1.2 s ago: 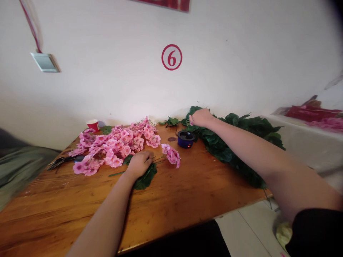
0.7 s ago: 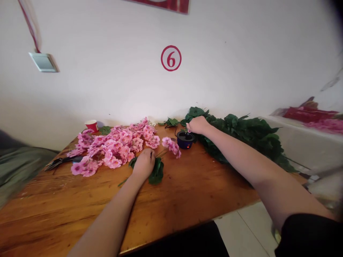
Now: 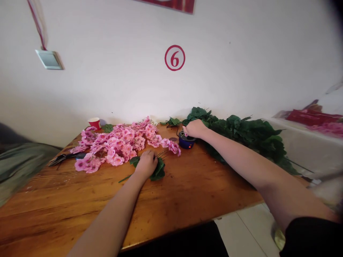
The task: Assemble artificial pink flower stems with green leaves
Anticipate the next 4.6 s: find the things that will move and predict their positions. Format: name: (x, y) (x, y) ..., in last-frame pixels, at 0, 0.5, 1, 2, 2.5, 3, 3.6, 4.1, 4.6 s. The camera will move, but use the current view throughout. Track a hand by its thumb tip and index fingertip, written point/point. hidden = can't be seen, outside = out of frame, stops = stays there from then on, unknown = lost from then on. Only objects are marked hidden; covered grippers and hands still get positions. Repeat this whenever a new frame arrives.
small pink blossom: (185, 131) (176, 148) (179, 148) (179, 147) (179, 147) (179, 147) (178, 148) hidden hidden
left hand: (156, 157)/(156, 159) (160, 160)/(160, 161) (161, 160)/(161, 163) (161, 160)/(161, 162) (161, 160)/(161, 162) (161, 160)/(161, 162) (161, 160)/(162, 163) (163, 159)/(161, 162) (161, 162)/(161, 164)
right hand: (183, 127)/(191, 132) (175, 142)/(180, 154) (176, 147)/(179, 159) (176, 148)/(178, 160) (176, 147)/(178, 159) (176, 147)/(178, 160) (175, 148)/(178, 161) (170, 155)/(172, 157) (168, 156)/(172, 160)

